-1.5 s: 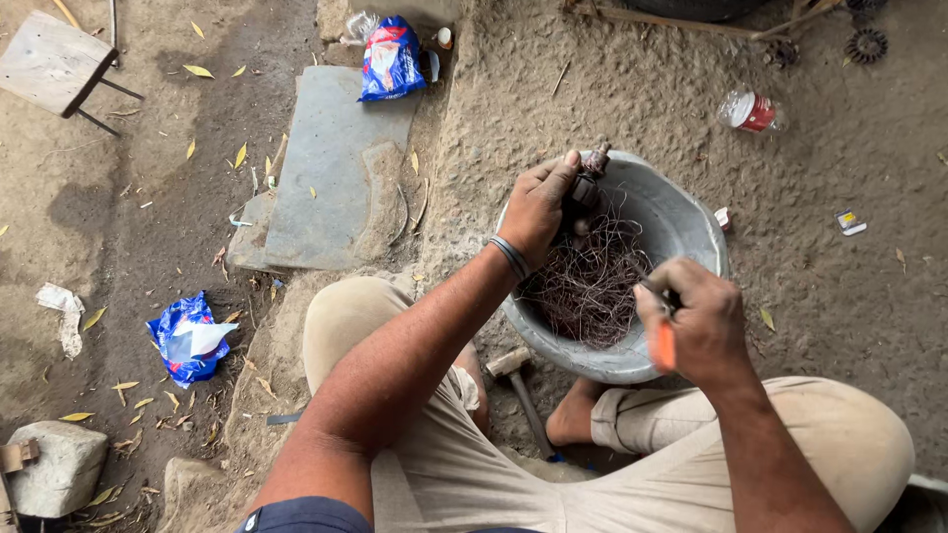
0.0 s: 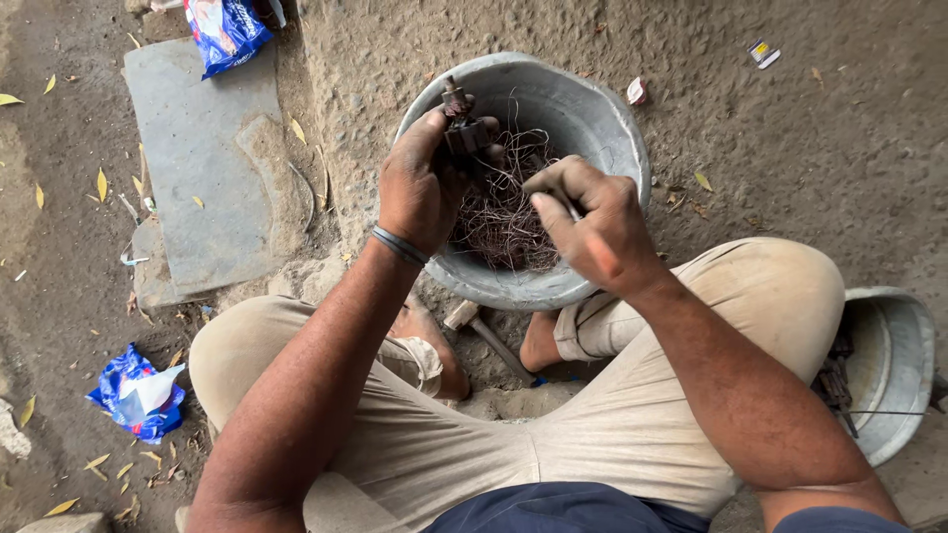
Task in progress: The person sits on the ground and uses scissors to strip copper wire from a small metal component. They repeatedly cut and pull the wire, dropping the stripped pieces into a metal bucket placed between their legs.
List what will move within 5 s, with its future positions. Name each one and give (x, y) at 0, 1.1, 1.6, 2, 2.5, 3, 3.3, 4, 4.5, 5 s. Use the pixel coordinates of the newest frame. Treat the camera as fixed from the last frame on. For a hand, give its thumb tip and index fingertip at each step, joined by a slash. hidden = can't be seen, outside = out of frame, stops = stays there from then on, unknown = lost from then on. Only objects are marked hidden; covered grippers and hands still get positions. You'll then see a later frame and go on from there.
small metal motor armature: (465, 133) (481, 144) (457, 143) (529, 147) (450, 98) (474, 107) (469, 137) (494, 148) (455, 131) (457, 120)
orange-handled scissors: (584, 230) (641, 243) (635, 175) (601, 192) (581, 212) (624, 215) (679, 153) (612, 200) (566, 245) (557, 263)
left hand: (429, 116)/(465, 104) (476, 135)/(487, 112) (431, 117)/(475, 109) (538, 144)/(531, 117) (468, 79)/(464, 77) (503, 110)/(473, 67) (436, 126)/(483, 109) (486, 125)/(512, 116) (440, 104)/(459, 95) (486, 118)/(458, 82)
right hand: (539, 199)/(534, 188) (581, 197)/(570, 198) (609, 165)/(614, 146) (550, 185)/(548, 156) (526, 190)/(526, 182) (548, 188)/(553, 189) (623, 134)/(628, 134) (554, 168)/(558, 166) (509, 219)/(511, 212) (489, 226)/(490, 221)

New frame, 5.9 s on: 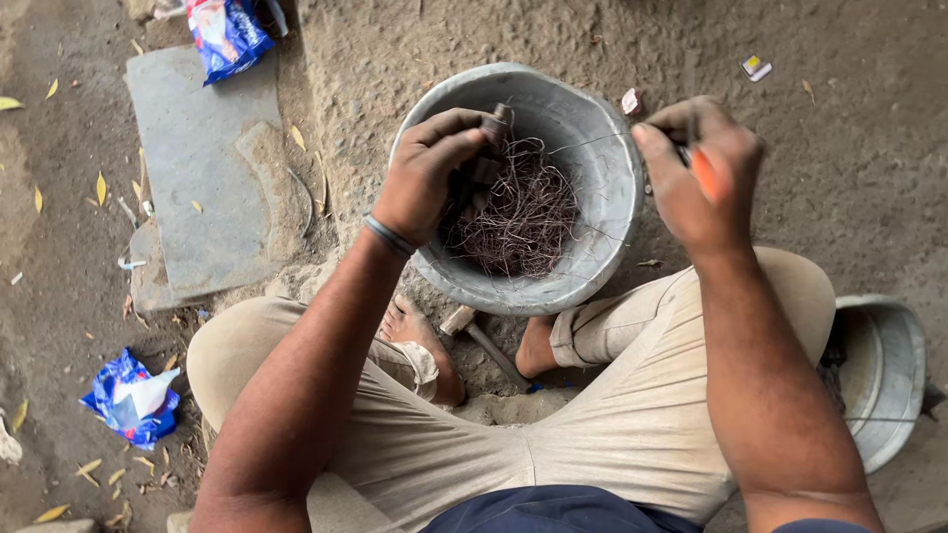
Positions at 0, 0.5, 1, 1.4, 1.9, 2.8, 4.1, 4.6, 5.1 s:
small metal motor armature: (483, 160) (488, 185) (458, 146) (472, 154) (463, 160) (426, 138) (501, 156) (510, 168) (508, 169)
orange-handled scissors: (698, 160) (540, 220) (550, 255) (663, 176) (600, 201) (628, 207) (637, 219) (614, 228) (640, 234)
left hand: (475, 136)/(492, 127) (483, 140)/(498, 158) (439, 107)/(451, 115) (474, 117)/(472, 123) (454, 118)/(470, 126) (407, 89)/(415, 96) (523, 194)/(511, 118) (522, 201)/(517, 136) (523, 210)/(523, 135)
right hand: (641, 123)/(649, 130) (525, 196)/(520, 156) (499, 215)/(502, 206) (606, 135)/(599, 144) (558, 170)/(553, 127) (574, 164)/(565, 172) (558, 190)/(550, 173) (562, 174)/(561, 161) (563, 195)/(555, 187)

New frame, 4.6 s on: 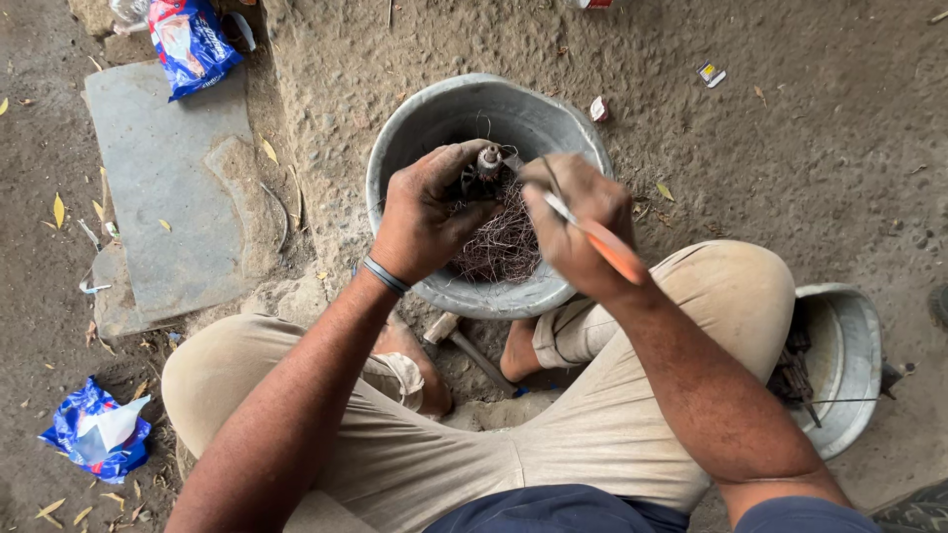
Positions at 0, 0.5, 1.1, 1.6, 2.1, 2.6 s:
small metal motor armature: (484, 176) (483, 178) (489, 183) (490, 180) (492, 185) (449, 146)
orange-handled scissors: (587, 231) (611, 235) (635, 195) (597, 226) (601, 220) (553, 252)
left hand: (497, 208)/(490, 146) (499, 216)/(495, 144) (503, 223)/(503, 148) (499, 215)/(496, 149) (500, 222)/(503, 153) (463, 164)/(453, 123)
right hand: (535, 181)/(533, 168) (537, 201)/(529, 194) (576, 159)/(575, 152) (533, 195)/(534, 184) (560, 175)/(537, 157) (516, 213)/(522, 211)

